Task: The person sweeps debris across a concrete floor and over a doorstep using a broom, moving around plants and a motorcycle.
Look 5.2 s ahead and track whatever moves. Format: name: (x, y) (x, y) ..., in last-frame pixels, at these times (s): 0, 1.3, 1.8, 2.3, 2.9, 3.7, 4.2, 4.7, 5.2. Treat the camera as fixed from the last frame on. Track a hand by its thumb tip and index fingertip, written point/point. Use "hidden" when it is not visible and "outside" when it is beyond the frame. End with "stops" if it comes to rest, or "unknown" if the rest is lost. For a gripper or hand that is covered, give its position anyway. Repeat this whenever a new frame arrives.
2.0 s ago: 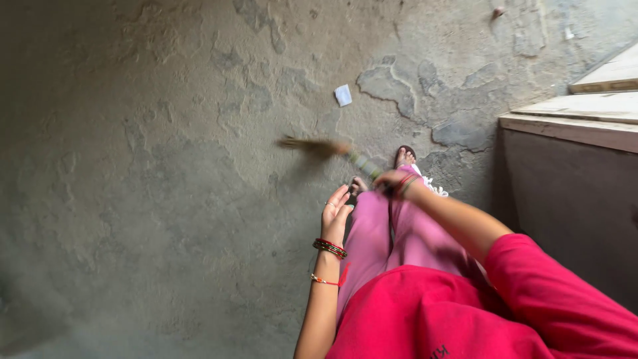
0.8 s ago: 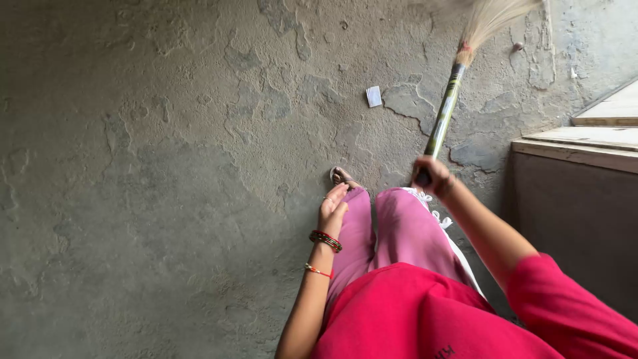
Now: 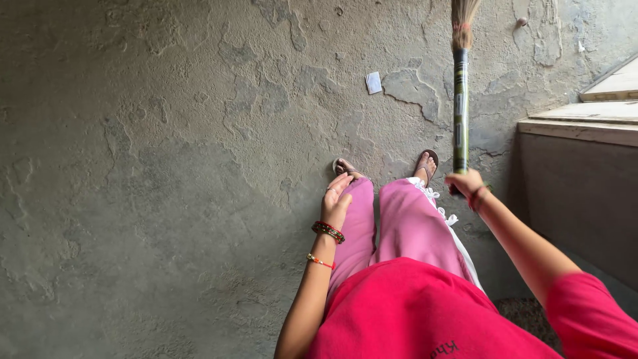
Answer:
grass broom with green handle: (461, 85) (425, 110) (430, 63) (279, 112) outside outside outside outside outside
left hand: (349, 195)/(350, 177) (359, 189)/(362, 173) (334, 185)/(339, 167) (286, 160)/(291, 139) (226, 94)/(233, 74) (125, 42)/(137, 24) outside outside outside
right hand: (449, 179)/(456, 179) (452, 212)/(457, 211) (414, 162)/(417, 163) (318, 127)/(323, 130) (331, 94)/(336, 96) (274, 45)/(278, 48) (161, 21)/(165, 25) outside outside

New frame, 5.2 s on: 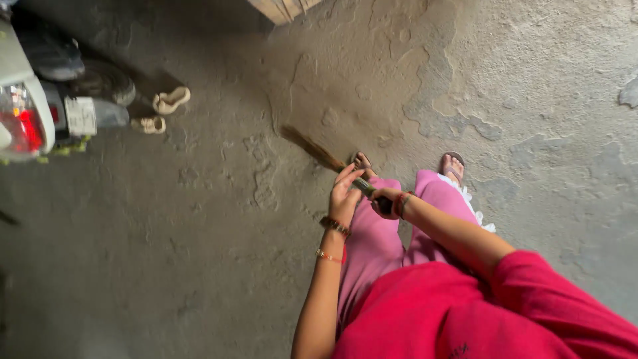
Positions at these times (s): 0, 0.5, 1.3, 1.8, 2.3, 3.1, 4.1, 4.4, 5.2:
grass broom with green handle: (341, 169) (474, 71) (450, 39) (358, 64) outside outside (517, 5) outside outside
left hand: (355, 192)/(360, 173) (322, 180)/(328, 163) (317, 159)/(324, 138) (328, 116)/(335, 92) (378, 40)/(392, 23) outside outside outside outside
right hand: (373, 195)/(375, 194) (421, 171)/(423, 172) (479, 78)/(471, 85) (359, 121)/(363, 124) outside outside outside outside outside

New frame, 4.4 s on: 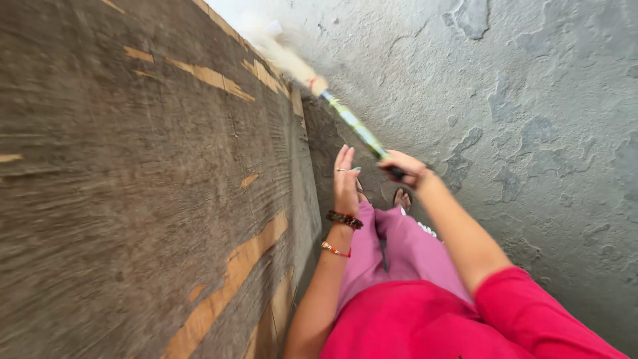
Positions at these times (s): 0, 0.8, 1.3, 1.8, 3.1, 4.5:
grass broom with green handle: (327, 97) (337, 85) (491, 124) (348, 37) outside outside
left hand: (353, 170)/(353, 148) (362, 153)/(374, 141) (382, 144)/(394, 128) (390, 133)/(401, 121) outside outside
right hand: (379, 164)/(381, 159) (351, 130)/(356, 134) (497, 172)/(491, 175) (400, 98)/(402, 102) (547, 9)/(543, 8) outside

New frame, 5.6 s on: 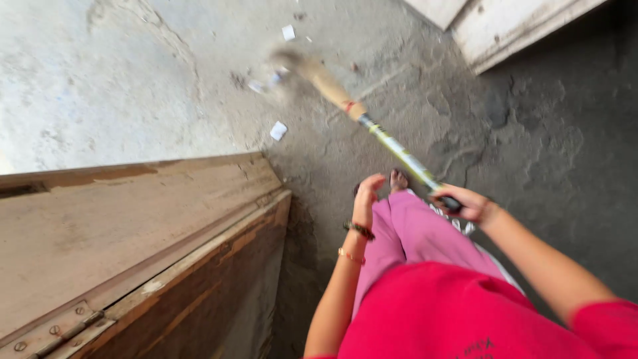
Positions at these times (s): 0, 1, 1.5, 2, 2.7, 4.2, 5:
grass broom with green handle: (363, 118) (374, 122) (403, 107) (435, 49) outside (246, 6) (329, 158)
crumpled blue wrapper: (276, 77) (242, 75) stops
left hand: (372, 195)/(383, 179) (347, 184)/(354, 168) (361, 167)/(369, 154) (397, 93)/(404, 87) (346, 49)/(352, 42) (350, 64)/(340, 61) (377, 102)/(365, 104)
right hand: (435, 193)/(437, 197) (443, 194)/(436, 185) (367, 137)/(371, 136) (502, 107)/(487, 114) (409, 16)/(405, 27) outside (349, 116)/(351, 111)

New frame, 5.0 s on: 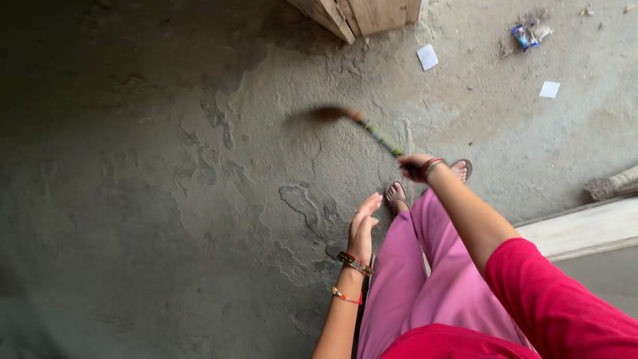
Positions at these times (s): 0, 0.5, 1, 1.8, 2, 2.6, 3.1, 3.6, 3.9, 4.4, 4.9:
grass broom with green handle: (359, 120) (346, 143) (471, 98) (538, 125) (550, 135) (523, 173) (465, 162) (619, 137) (637, 125) (411, 123) (590, 49)
left hand: (369, 213)/(378, 196) (361, 207)/(368, 180) (364, 225)/(372, 198) (372, 227)/(386, 205) (385, 226)/(399, 204) (393, 226)/(407, 205) (438, 222)/(452, 202) (460, 219)/(476, 199) (445, 208)/(458, 189) (404, 143)/(420, 125) (408, 110)/(428, 96)
right hand: (389, 159)/(393, 164) (369, 207)/(372, 208) (418, 172)/(418, 176) (504, 184)/(506, 189) (475, 229)/(479, 232) (541, 220)/(536, 228) (487, 253)/(491, 255) (590, 190)/(586, 195) (532, 231)/(533, 236) (431, 161)/(443, 165) (487, 159)/(490, 165)

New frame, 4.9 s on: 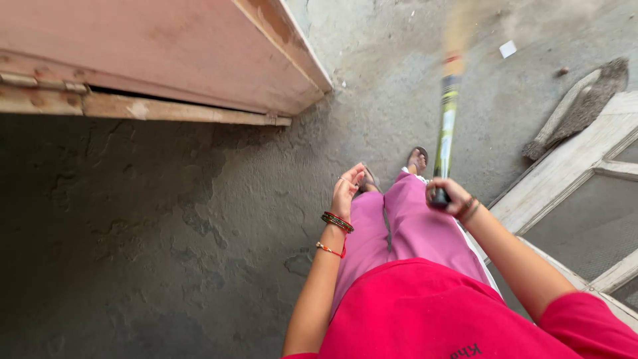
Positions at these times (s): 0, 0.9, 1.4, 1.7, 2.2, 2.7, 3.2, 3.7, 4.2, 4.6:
grass broom with green handle: (451, 88) (467, 34) (422, 53) (408, 65) (484, 28) (396, 89) (598, 10) (500, 70) outside (386, 35)
left hand: (352, 184)/(361, 165) (386, 110)/(396, 94) (384, 83)/(396, 71) (390, 83)/(405, 70) (376, 94)/(391, 83) (397, 85)/(409, 71) (453, 64)/(460, 53) (480, 49)/(486, 40) (457, 35)/(465, 23) (401, 9)/outside
right hand: (428, 184)/(433, 187) (451, 140)/(458, 141) (440, 106)/(440, 113) (436, 156)/(441, 156) (444, 112)/(448, 114) (411, 124)/(418, 127) (532, 101)/(535, 104) (527, 101)/(533, 107) (496, 86)/(499, 86) (412, 55)/(415, 60)

